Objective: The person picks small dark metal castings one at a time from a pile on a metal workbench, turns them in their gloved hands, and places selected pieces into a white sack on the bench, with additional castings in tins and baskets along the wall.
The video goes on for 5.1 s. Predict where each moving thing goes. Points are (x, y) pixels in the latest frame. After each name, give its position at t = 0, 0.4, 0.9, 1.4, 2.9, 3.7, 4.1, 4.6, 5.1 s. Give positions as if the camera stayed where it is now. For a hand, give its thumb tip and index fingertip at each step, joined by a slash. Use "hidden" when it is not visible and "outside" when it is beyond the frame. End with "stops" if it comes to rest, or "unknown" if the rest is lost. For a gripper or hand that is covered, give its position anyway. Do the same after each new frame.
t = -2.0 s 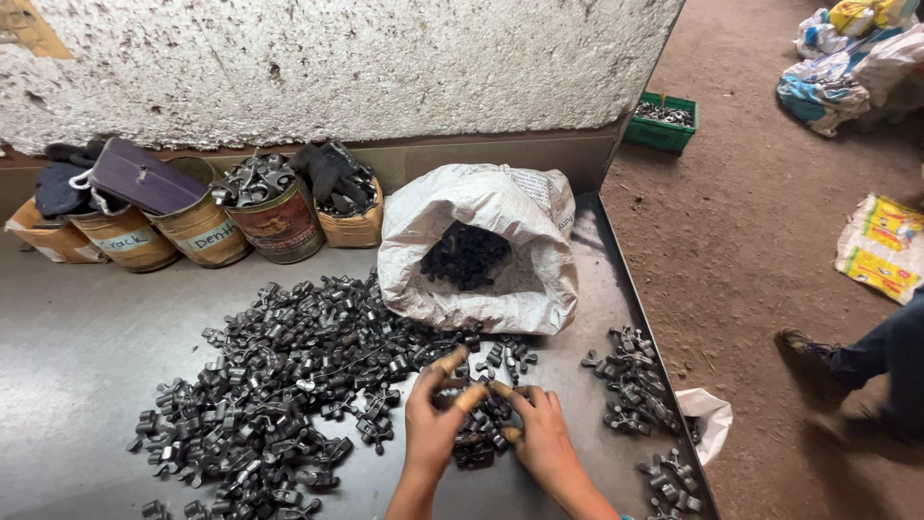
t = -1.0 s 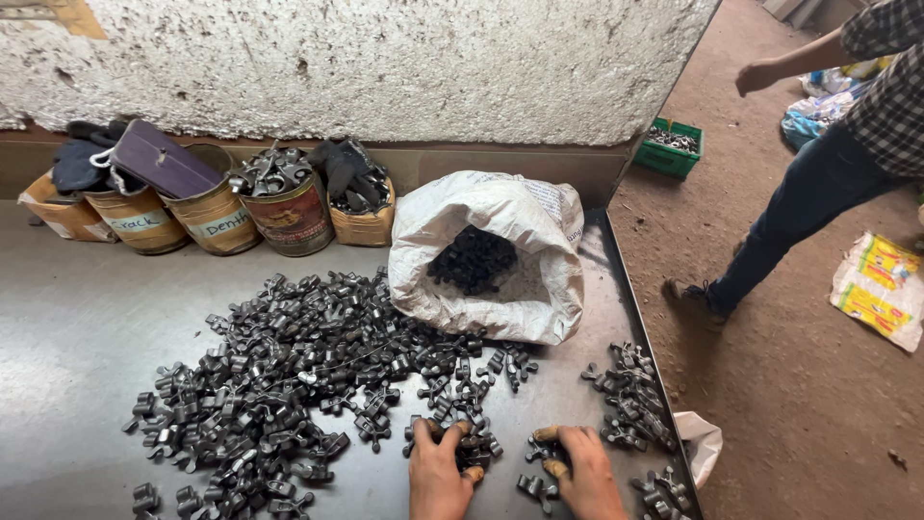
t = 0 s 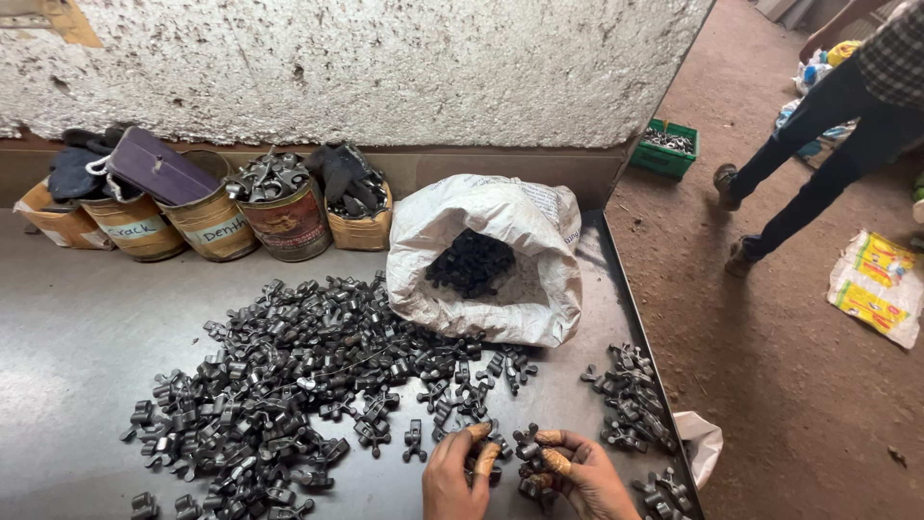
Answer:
small bunch of dark metal castings: (531, 451) (528, 463) (526, 476) hidden hidden hidden hidden hidden hidden
small bunch of dark metal castings: hidden hidden hidden (525, 491) (522, 465) hidden hidden hidden hidden
small bunch of dark metal castings: hidden hidden hidden hidden hidden (482, 468) (466, 455) (502, 439) (502, 449)
left hand: (490, 448)/(482, 431) (487, 451)/(488, 433) (512, 461)/(502, 446) (482, 383)/(472, 355) (483, 450)/(512, 457) (467, 396)/(463, 376) (450, 453)/(439, 420) (493, 441)/(488, 435) (481, 439)/(486, 435)
right hand: (548, 451)/(538, 438) (548, 461)/(536, 447) (551, 471)/(539, 458) (531, 514)/(523, 473) (559, 442)/(535, 435) (519, 475)/(519, 453) (482, 473)/(471, 450) (529, 441)/(523, 425) (530, 436)/(518, 434)

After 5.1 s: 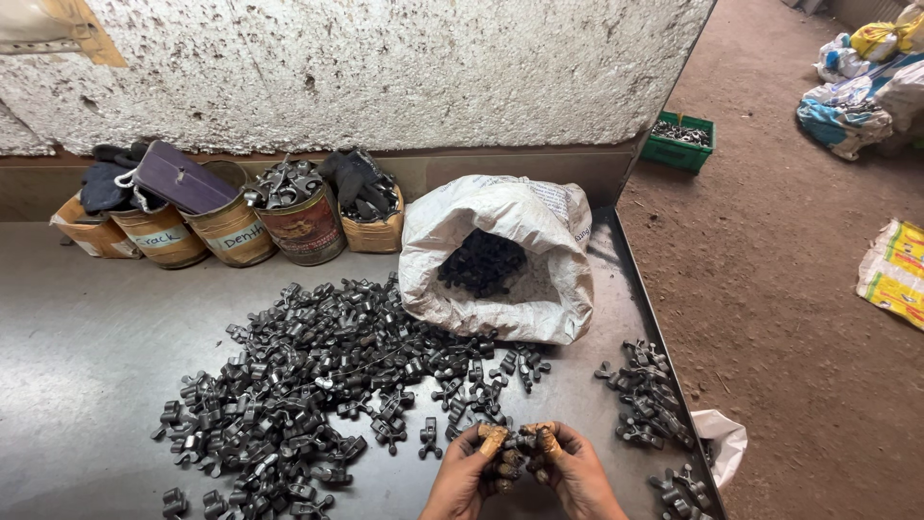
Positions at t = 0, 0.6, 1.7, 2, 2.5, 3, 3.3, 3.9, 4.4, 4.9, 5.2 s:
dark metal casting: hidden (519, 442) (558, 438) (641, 358) hidden hidden hidden hidden hidden hidden hidden
heap of dark metal castings: hidden hidden (492, 379) (492, 379) (520, 356) (512, 376) (500, 425) (459, 424) stops
dark metal casting: hidden hidden hidden hidden hidden hidden hidden (575, 416) (537, 429) (602, 369) (637, 335)
left hand: (497, 437)/(502, 434) (483, 384)/(464, 349) (499, 473)/(470, 419) (495, 478)/(473, 427) (534, 412)/(513, 337) (515, 399)/(505, 349) (502, 443)/(480, 399) (484, 436)/(487, 401) (523, 439)/(507, 391) (519, 455)/(497, 414) (471, 453)/(466, 420)
right hand: (546, 434)/(534, 432) (518, 465)/(516, 420) (572, 442)/(561, 419) (654, 369)/(650, 345) (548, 353)/(552, 312) (524, 372)/(508, 336) (543, 435)/(530, 393) (571, 434)/(581, 400) (546, 439)/(548, 404) (596, 374)/(603, 358) (636, 335)/(642, 326)

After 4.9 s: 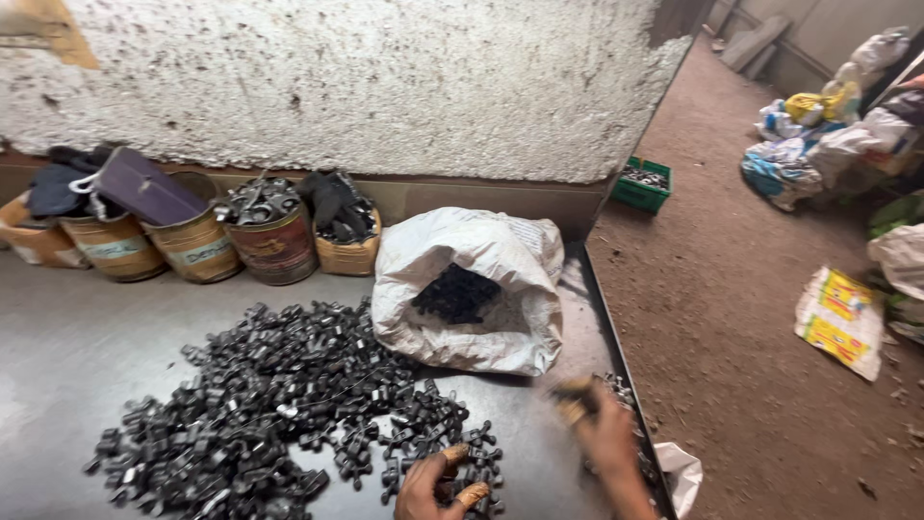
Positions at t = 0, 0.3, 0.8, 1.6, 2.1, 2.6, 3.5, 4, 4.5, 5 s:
dark metal casting: (569, 400) (602, 367) hidden hidden hidden hidden hidden hidden hidden hidden
small bunch of dark metal castings: hidden hidden (503, 448) (510, 457) (508, 472) (511, 483) hidden hidden hidden hidden
small bunch of dark metal castings: hidden hidden hidden hidden hidden hidden (473, 444) (506, 474) (509, 484) (509, 484)
left hand: (484, 488)/(463, 446) (435, 487)/(431, 452) (426, 487)/(434, 445) (458, 455)/(469, 445) (453, 457)/(481, 456) (487, 484)/(483, 463) (452, 415)/(447, 393) (465, 470)/(480, 451) (460, 461)/(480, 464) (466, 470)/(499, 475)
right hand: (563, 406)/(570, 390) (601, 368)/(606, 358) (505, 446)/(500, 435) (529, 469)/(525, 432) (528, 464)/(517, 447) (545, 443)/(526, 453) (477, 455)/(477, 435) (528, 472)/(526, 441) (538, 468)/(524, 448) (538, 464)/(516, 459)

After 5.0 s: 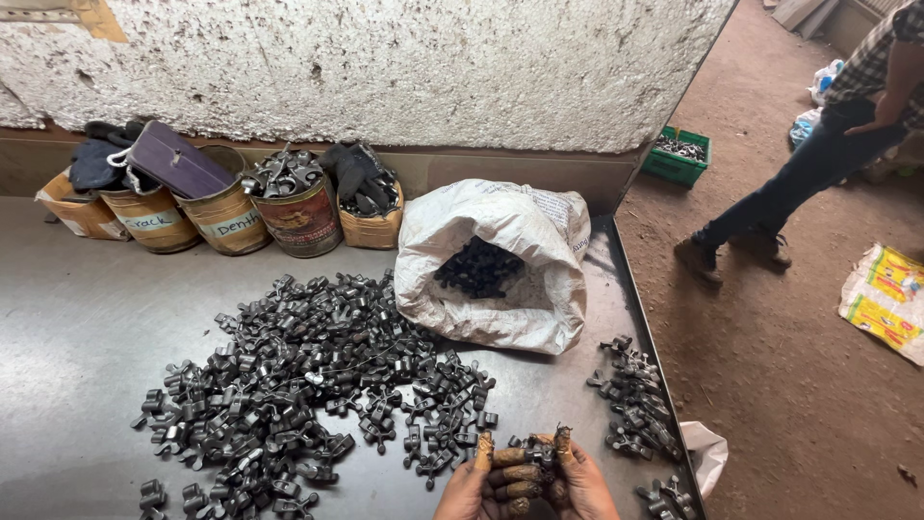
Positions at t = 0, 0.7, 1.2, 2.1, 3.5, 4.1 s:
small bunch of dark metal castings: hidden (520, 452) (532, 437) (533, 457) hidden hidden
left hand: (487, 440)/(519, 447) (478, 376)/(468, 343) (512, 512)/(499, 453) (524, 471)/(518, 450) (494, 410)/(478, 371) (520, 484)/(503, 432)
right hand: (559, 437)/(536, 431) (530, 449)/(532, 432) (541, 456)/(527, 433) (557, 450)/(545, 427) (520, 453)/(510, 435) (556, 442)/(554, 418)

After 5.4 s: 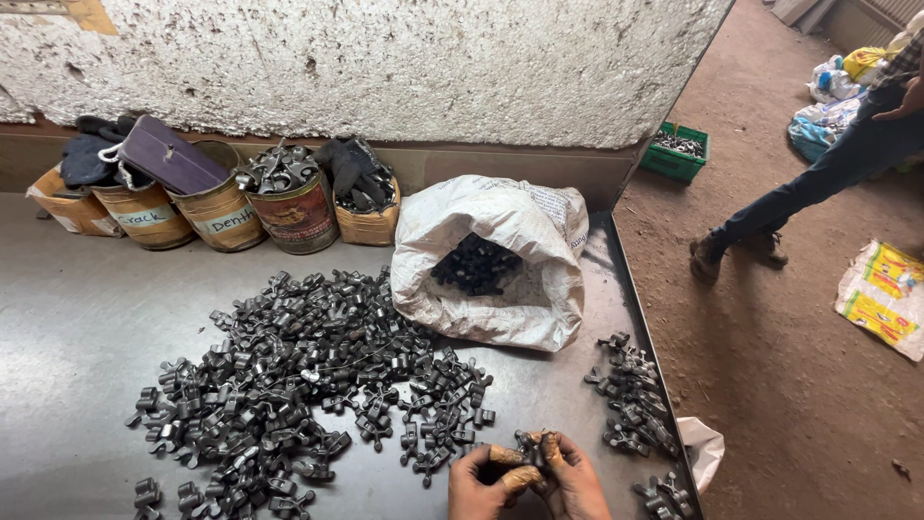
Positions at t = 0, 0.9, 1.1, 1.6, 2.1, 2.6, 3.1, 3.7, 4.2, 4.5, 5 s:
small bunch of dark metal castings: (531, 452) (495, 427) hidden hidden hidden hidden hidden hidden hidden hidden hidden
small bunch of dark metal castings: hidden (524, 458) (523, 452) (530, 448) (544, 456) (504, 467) hidden hidden hidden hidden hidden
small bunch of dark metal castings: hidden hidden hidden hidden hidden hidden (504, 448) (534, 447) (529, 466) (524, 475) hidden
left hand: (530, 472)/(519, 463) (509, 438)/(499, 425) (477, 361)/(467, 329) (479, 507)/(461, 446) (505, 495)/(474, 437) (505, 467)/(488, 462) (467, 420)/(457, 393) (506, 492)/(501, 456) (521, 476)/(514, 443) (523, 483)/(509, 447) (478, 390)/(461, 361)
right hand: (549, 435)/(533, 430) (534, 451)/(540, 444) (507, 479)/(529, 431) (529, 464)/(538, 427) (559, 452)/(549, 435) (524, 482)/(531, 456) (511, 457)/(506, 437) (534, 461)/(543, 429) (549, 460)/(528, 445) (541, 469)/(527, 459) (506, 499)/(493, 470)

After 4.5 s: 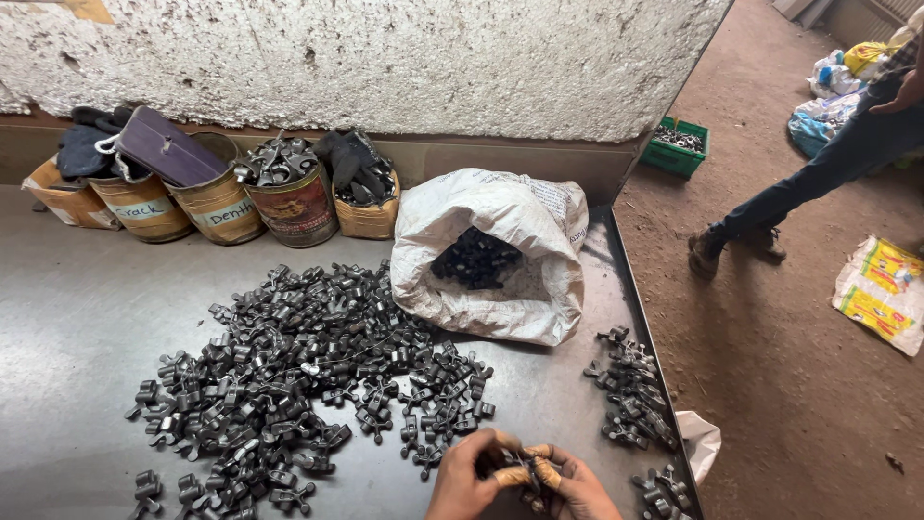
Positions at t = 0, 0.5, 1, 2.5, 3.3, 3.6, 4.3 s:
small bunch of dark metal castings: hidden (496, 470) (519, 458) hidden hidden hidden hidden
small bunch of dark metal castings: hidden hidden hidden hidden (520, 442) (512, 455) (472, 420)
left hand: (521, 475)/(508, 441) (477, 384)/(461, 355) (499, 451)/(501, 445) (480, 380)/(471, 349) (475, 477)/(447, 418) (489, 465)/(475, 417) (493, 430)/(487, 415)
right hand: (540, 462)/(525, 452) (504, 492)/(491, 463) (545, 457)/(541, 433) (501, 440)/(500, 416) (522, 456)/(529, 427) (530, 464)/(527, 433) (520, 464)/(517, 448)

